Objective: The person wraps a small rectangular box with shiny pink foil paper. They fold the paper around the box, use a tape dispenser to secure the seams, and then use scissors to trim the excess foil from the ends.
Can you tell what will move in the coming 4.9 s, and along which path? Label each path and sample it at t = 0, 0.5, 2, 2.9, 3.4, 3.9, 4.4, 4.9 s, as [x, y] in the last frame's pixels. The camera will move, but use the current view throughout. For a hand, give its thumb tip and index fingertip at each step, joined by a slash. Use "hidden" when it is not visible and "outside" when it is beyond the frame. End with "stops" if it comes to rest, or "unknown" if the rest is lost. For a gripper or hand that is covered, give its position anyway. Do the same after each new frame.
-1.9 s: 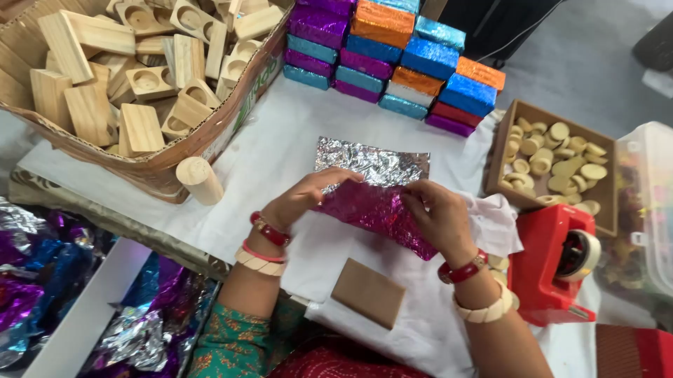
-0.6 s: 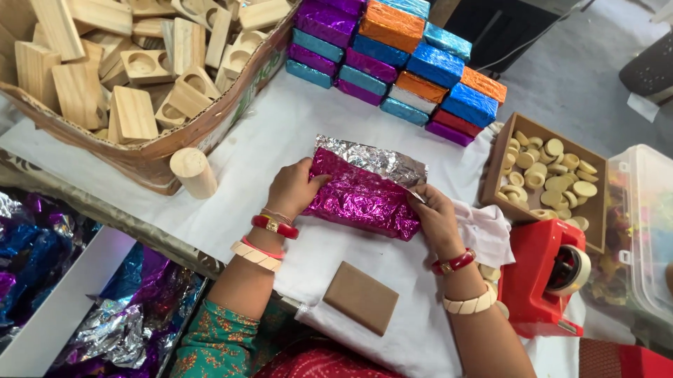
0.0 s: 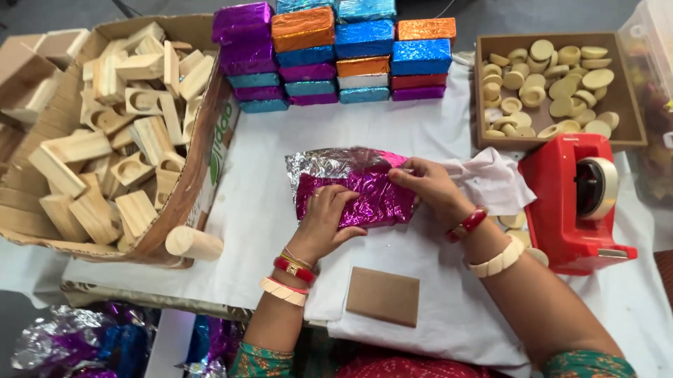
pink foil paper with small box: [354, 190] [351, 183] [352, 187] [346, 198] [342, 205] [339, 204] [332, 217] [333, 228]
left hand: [366, 235]/[357, 194] [365, 233]/[349, 191] [360, 235]/[343, 203] [330, 219]/[309, 212] [341, 231]/[331, 211] [348, 252]/[337, 233] [350, 258]/[341, 234] [363, 276]/[350, 264]
right hand: [395, 173]/[394, 175] [406, 177]/[410, 160] [377, 231]/[366, 193] [378, 236]/[364, 199] [375, 234]/[362, 197] [378, 243]/[372, 224] [382, 258]/[364, 230] [396, 276]/[379, 250]

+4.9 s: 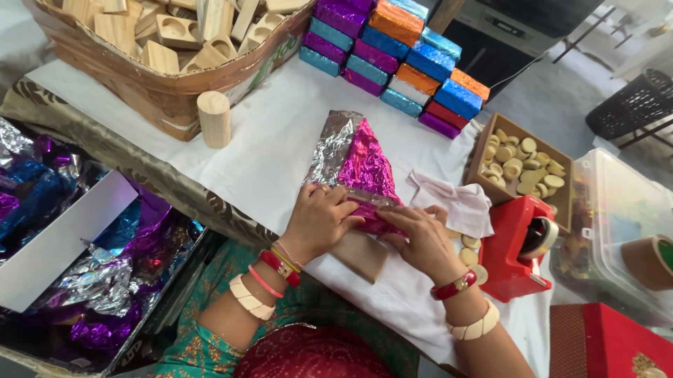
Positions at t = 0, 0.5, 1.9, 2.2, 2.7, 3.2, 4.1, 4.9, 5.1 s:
pink foil paper with small box: [354, 175] [345, 186] [362, 189] [368, 184] [368, 182] [370, 177] [373, 183] [374, 189] [373, 191]
piece of clear tape: hidden hidden [565, 285] [588, 280] [564, 276] [578, 273] [557, 291] [531, 303] [496, 299]
left hand: [360, 223]/[353, 210] [365, 225]/[353, 208] [384, 232]/[375, 215] [387, 234]/[377, 218] [384, 232]/[372, 216] [382, 233]/[369, 220] [386, 232]/[376, 216] stops
right hand: [383, 238]/[380, 211] [379, 239]/[375, 216] [581, 287]/[576, 288] [622, 297]/[612, 297] [580, 287]/[568, 282] [583, 284]/[580, 280] [561, 296]/[549, 300] [534, 307]/[532, 308] [506, 304]/[498, 301]

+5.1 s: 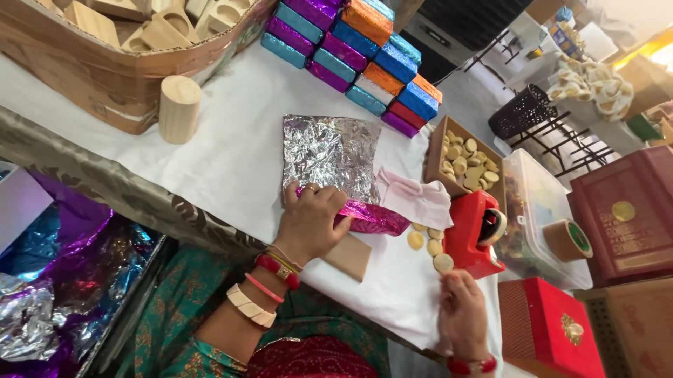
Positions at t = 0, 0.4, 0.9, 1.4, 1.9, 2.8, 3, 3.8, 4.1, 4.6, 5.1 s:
pink foil paper with small box: [335, 176] [338, 171] [334, 173] [335, 174] [339, 172] [335, 172] [335, 170] [348, 168] [338, 164] stops
piece of clear tape: [447, 272] [365, 205] [359, 205] [356, 205] [352, 202] [344, 199] hidden hidden hidden hidden hidden
left hand: [350, 220]/[343, 199] [351, 220]/[344, 202] [350, 221]/[343, 202] [352, 219]/[344, 201] [351, 219]/[343, 202] [353, 219]/[344, 202] [352, 219]/[342, 202] [351, 210]/[341, 201] [336, 183]/[324, 189] [325, 162]/[317, 159] [332, 144]/[332, 140]
right hand: [456, 275]/[449, 274] [373, 206]/[367, 201] [365, 209]/[342, 175] [357, 205]/[346, 187] [358, 205]/[358, 200] [349, 205]/[348, 202] [353, 193]/[350, 187] [380, 221]/[371, 190] [369, 216]/[362, 188] [379, 179]/[373, 153] [364, 179]/[358, 164]

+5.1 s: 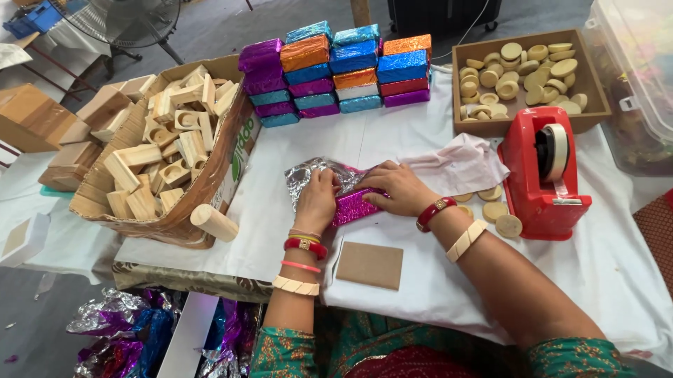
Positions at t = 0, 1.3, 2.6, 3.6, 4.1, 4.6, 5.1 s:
pink foil paper with small box: [345, 195] [347, 186] [347, 186] [355, 200] [352, 203] [349, 210] [348, 208]
left hand: [335, 184]/[333, 180] [341, 180]/[338, 190] [337, 182]/[328, 179] [346, 193]/[339, 189] [348, 204]/[344, 189] [344, 198]/[343, 199] [343, 190]/[338, 192]
right hand: [367, 201]/[358, 189] [362, 194]/[376, 189] [370, 167]/[366, 163] [369, 196]/[368, 186] [361, 208]/[353, 184] [359, 200]/[356, 189] [361, 215]/[355, 193]

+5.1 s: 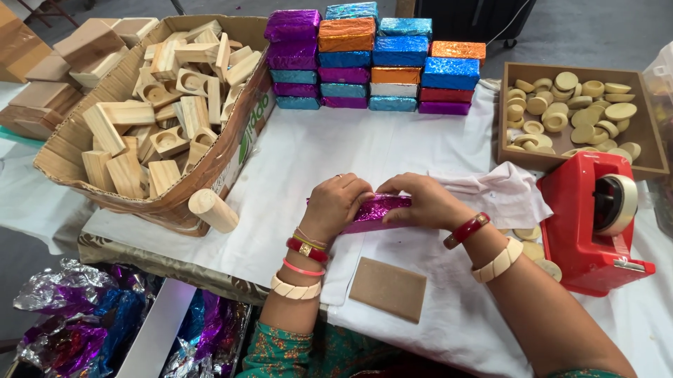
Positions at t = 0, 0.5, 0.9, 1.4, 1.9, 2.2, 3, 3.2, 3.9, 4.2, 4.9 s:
pink foil paper with small box: [373, 212] [372, 213] [374, 210] [378, 210] [382, 215] [382, 212] [373, 210] [361, 207] [376, 210] [379, 213] [381, 201]
left hand: [373, 192]/[366, 193] [381, 233]/[376, 201] [390, 223]/[379, 203] [377, 211]/[380, 196] [380, 203]/[374, 207] [390, 234]/[379, 218] [344, 209]/[349, 198] [304, 185]/[308, 182] [384, 216]/[381, 193] [376, 208]/[375, 206] [374, 202]/[367, 200]
right hand: [386, 222]/[382, 196] [390, 211]/[394, 204] [393, 208]/[396, 204] [396, 210]/[400, 208] [395, 222]/[389, 209] [397, 217]/[397, 215] [396, 204]/[395, 204] [397, 200]/[395, 202] [396, 202]/[395, 203] [400, 209]/[394, 198] [430, 186]/[425, 177]

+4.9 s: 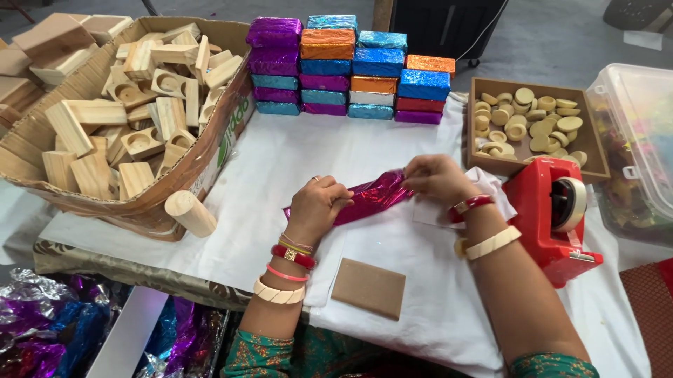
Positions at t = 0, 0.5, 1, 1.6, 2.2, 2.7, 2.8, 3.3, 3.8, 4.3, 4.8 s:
piece of clear tape: hidden hidden hidden hidden hidden hidden hidden [583, 218] [580, 242] [532, 279] [375, 211]
left hand: [354, 200]/[347, 198] [351, 197]/[346, 194] [354, 199]/[348, 196] [353, 203]/[352, 198] [355, 207]/[350, 209] [357, 205]/[351, 209] [358, 205]/[352, 209] [360, 204]/[354, 210] [352, 203]/[346, 209] [355, 202]/[350, 208] [358, 213]/[353, 216]
right hand: [405, 185]/[401, 177] [388, 197]/[380, 179] [424, 179]/[426, 168] [369, 204]/[364, 197] [370, 203]/[369, 203] [629, 220]/[630, 210] [624, 221]/[623, 211] [595, 228]/[593, 230] [595, 247]/[595, 253] [547, 277]/[543, 285] [381, 210]/[383, 219]

